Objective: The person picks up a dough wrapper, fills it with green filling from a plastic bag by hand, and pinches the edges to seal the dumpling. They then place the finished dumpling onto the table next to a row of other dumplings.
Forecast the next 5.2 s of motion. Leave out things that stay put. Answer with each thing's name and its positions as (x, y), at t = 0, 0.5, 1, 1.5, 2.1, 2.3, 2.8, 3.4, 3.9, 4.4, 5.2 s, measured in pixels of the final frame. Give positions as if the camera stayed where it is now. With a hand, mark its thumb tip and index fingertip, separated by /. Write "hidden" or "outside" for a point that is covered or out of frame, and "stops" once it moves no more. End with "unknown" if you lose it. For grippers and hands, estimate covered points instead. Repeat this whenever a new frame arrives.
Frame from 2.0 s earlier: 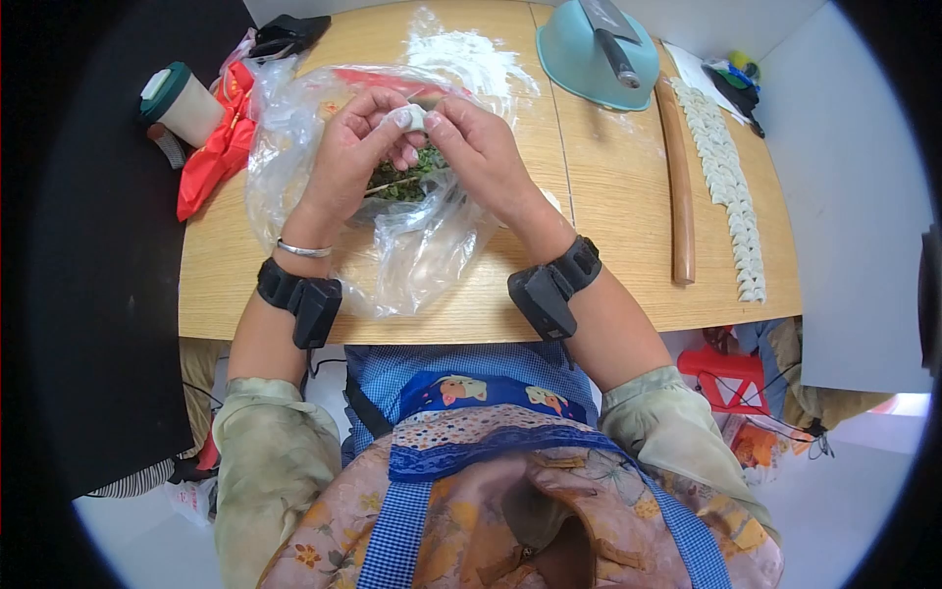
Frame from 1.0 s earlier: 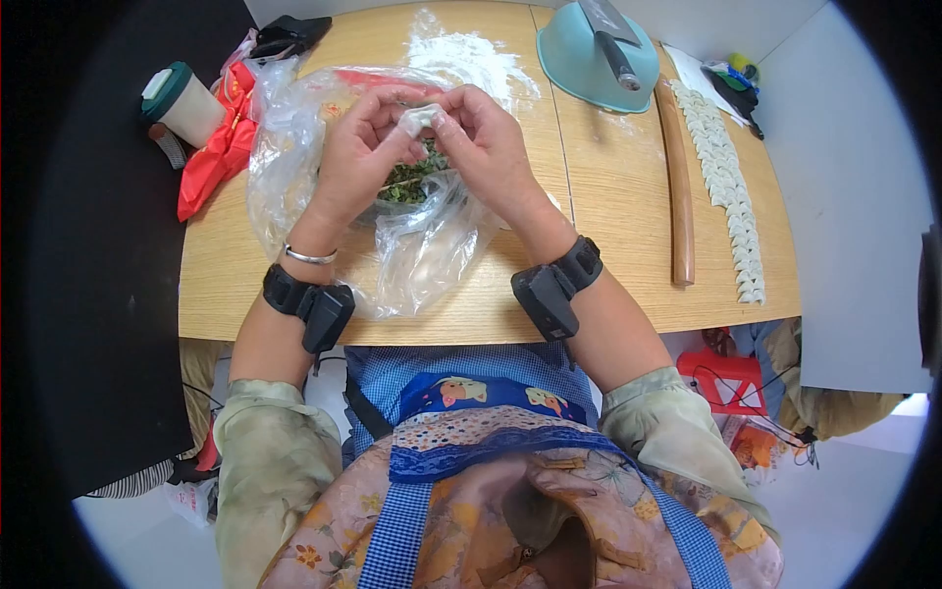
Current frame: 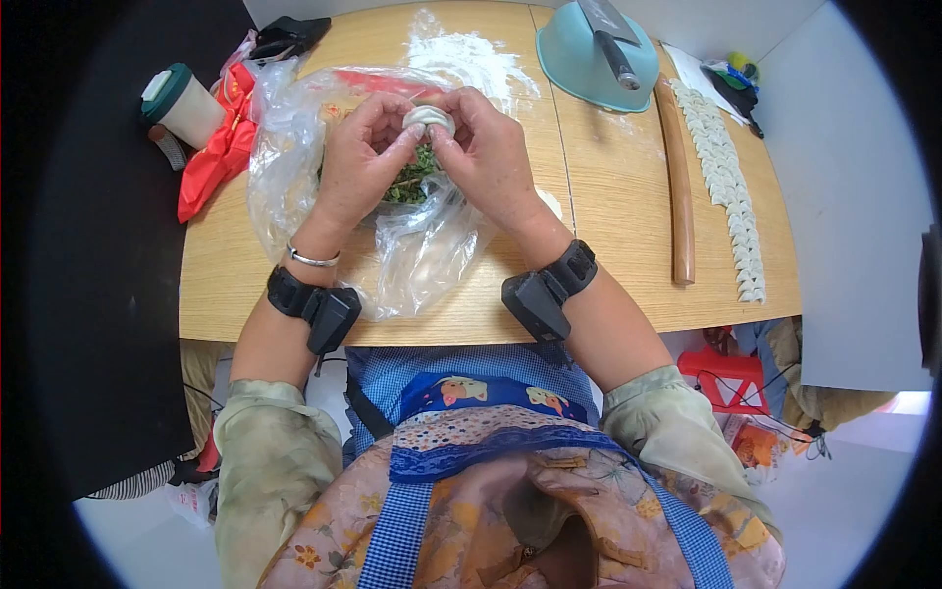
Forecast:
white folded dumpling: (427, 119) (442, 107) (734, 193) (732, 213) (731, 211) (734, 211) (732, 211) hidden hidden hidden hidden
round dough wrapper (dumpling): (549, 203) (549, 203) (549, 203) (549, 203) (549, 203) (549, 203) (549, 203) (549, 203) (549, 203) (530, 215) (528, 215)
right hand: (432, 131)/(441, 114) (447, 115)/(454, 99) (726, 197)/(733, 192) (733, 216)/(730, 209) (734, 210)/(732, 212) (738, 211)/(735, 214) (766, 216)/(768, 208) (609, 230)/(611, 224) (549, 205)/(549, 189) (541, 222)/(547, 210) (536, 222)/(543, 212)

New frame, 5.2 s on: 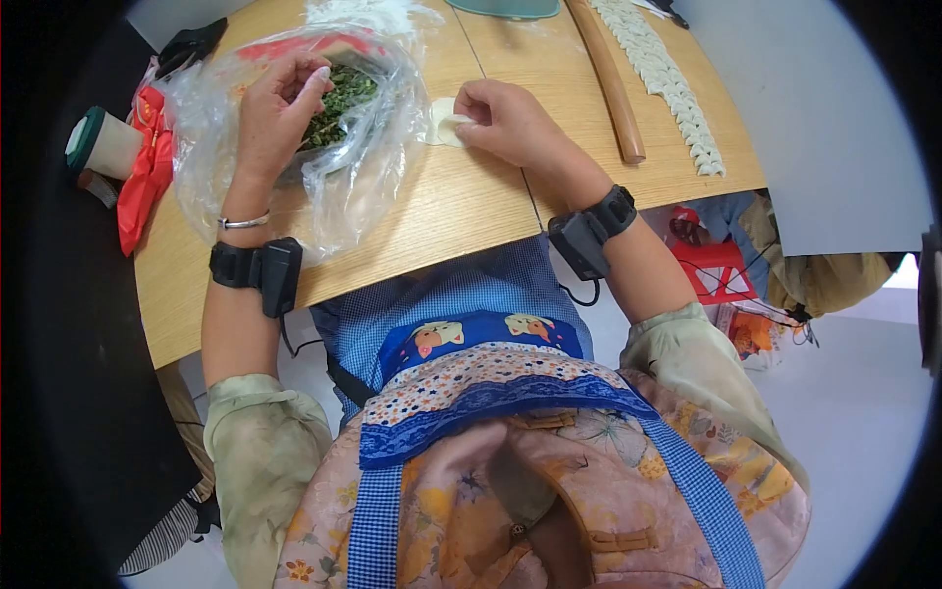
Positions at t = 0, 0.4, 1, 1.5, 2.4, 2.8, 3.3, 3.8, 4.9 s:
round dough wrapper (dumpling): (449, 121) (444, 97) (277, 69) (280, 74) (277, 73) (292, 83) (319, 93) (311, 84) (305, 83)
left hand: (323, 74)/(328, 63) (328, 71)/(340, 64) (276, 59)/(284, 53) (284, 64)/(291, 56) (280, 65)/(286, 56) (284, 68)/(300, 61) (300, 67)/(328, 68) (301, 73)/(319, 64) (286, 64)/(313, 59)
right hand: (461, 129)/(466, 118) (450, 78)/(443, 82) (334, 62)/(330, 61) (373, 79)/(368, 77) (321, 109)/(324, 101) (332, 67)/(332, 64) (325, 78)/(323, 72) (328, 74)/(328, 58) (342, 61)/(340, 53)

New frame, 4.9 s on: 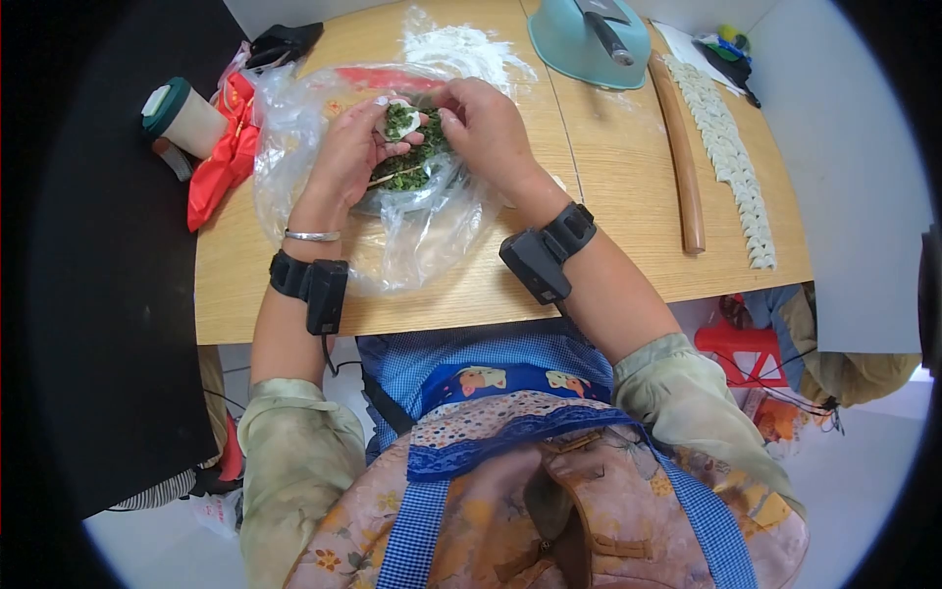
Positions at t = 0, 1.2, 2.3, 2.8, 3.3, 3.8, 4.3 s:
left hand: (386, 99)/(412, 99) (382, 101)/(408, 99) (394, 110)/(410, 97) (384, 96)/(410, 99) (399, 106)/(421, 104) (421, 115)/(436, 109) (406, 101)/(418, 92)
right hand: (442, 110)/(440, 101) (445, 101)/(452, 97) (435, 123)/(427, 107) (435, 124)/(429, 111) (423, 120)/(425, 112) (430, 111)/(436, 102) (428, 113)/(441, 96)

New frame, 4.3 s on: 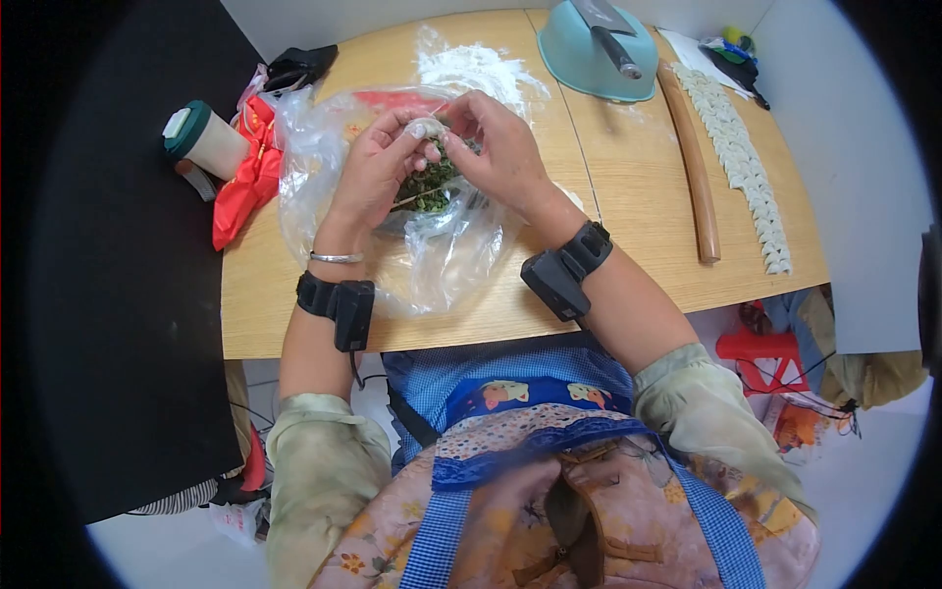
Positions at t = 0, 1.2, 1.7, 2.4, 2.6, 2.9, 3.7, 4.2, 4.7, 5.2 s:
left hand: (424, 125)/(435, 116) (417, 126)/(432, 118) (421, 131)/(435, 121) (424, 131)/(433, 123) (428, 138)/(436, 125) stops
right hand: (446, 137)/(458, 120) (446, 144)/(451, 137) (441, 145)/(452, 141) (440, 143)/(452, 139) (438, 143)/(445, 136) (439, 143)/(449, 135) (442, 146)/(450, 133) (443, 155)/(438, 128) (443, 144)/(451, 128) (446, 137)/(454, 129)

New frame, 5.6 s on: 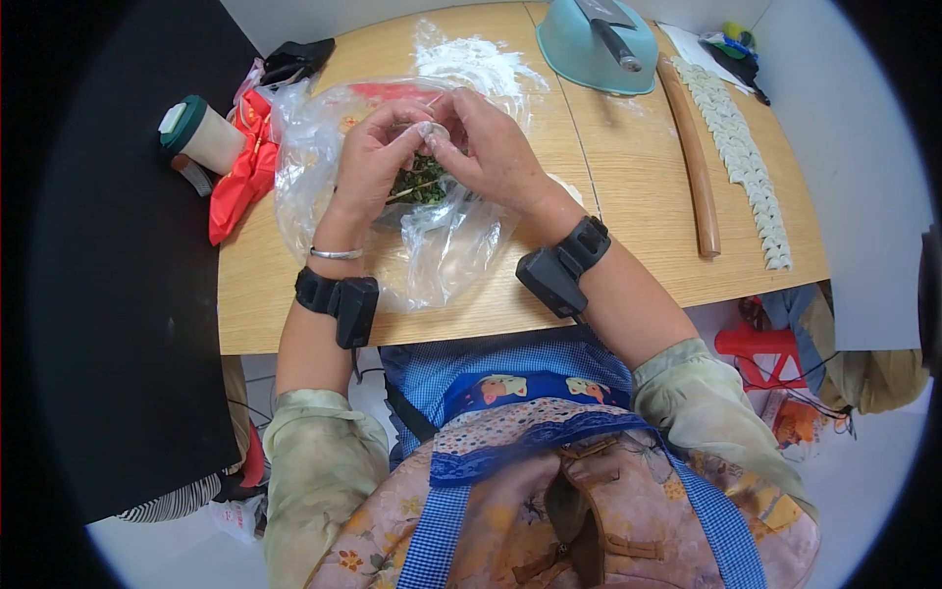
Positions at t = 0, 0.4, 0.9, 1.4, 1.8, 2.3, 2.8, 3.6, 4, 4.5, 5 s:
round dough wrapper (dumpling): (433, 133) (440, 111) (446, 107) (445, 111) (446, 111) (448, 112) (449, 115) (448, 117) (448, 119) (442, 125) (437, 118)
left hand: (427, 126)/(431, 120) (424, 117)/(422, 100) (419, 120)/(421, 104) (418, 125)/(417, 117) (421, 127)/(420, 123) (426, 127)/(424, 123) (430, 128)/(424, 123) (428, 124)/(421, 123) (429, 130)/(424, 124) (415, 119)/(416, 128) (421, 121)/(418, 130)
right hand: (434, 137)/(445, 125) (440, 117)/(436, 106) (446, 109)/(445, 101) (448, 109)/(442, 104) (446, 109)/(439, 103) (447, 109)/(441, 102) (441, 118)/(435, 107) (439, 122)/(434, 112) (439, 126)/(434, 115) (434, 131)/(429, 113) (429, 131)/(424, 115)

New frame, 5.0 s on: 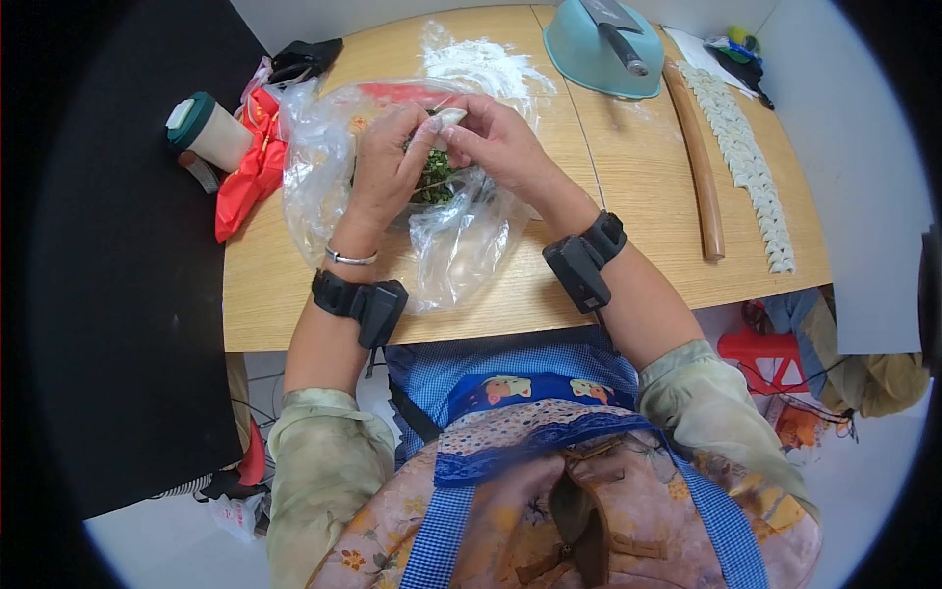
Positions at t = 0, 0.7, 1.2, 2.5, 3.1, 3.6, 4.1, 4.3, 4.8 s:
round dough wrapper (dumpling): (447, 119) (434, 143) (437, 144) (449, 124) (451, 127) (454, 121) (448, 116) (450, 115) (456, 110)
left hand: (432, 122)/(428, 131) (413, 110)/(423, 131) (425, 119)/(430, 139) (438, 126)/(440, 143) (437, 126)/(442, 142) unknown
right hand: (439, 132)/(434, 116) (440, 146)/(433, 141) (438, 142)/(436, 144) (447, 122)/(444, 115) (448, 121)/(445, 115) (444, 123)/(442, 111) (448, 128)/(455, 107) (450, 127)/(455, 106) (457, 119)/(467, 103)

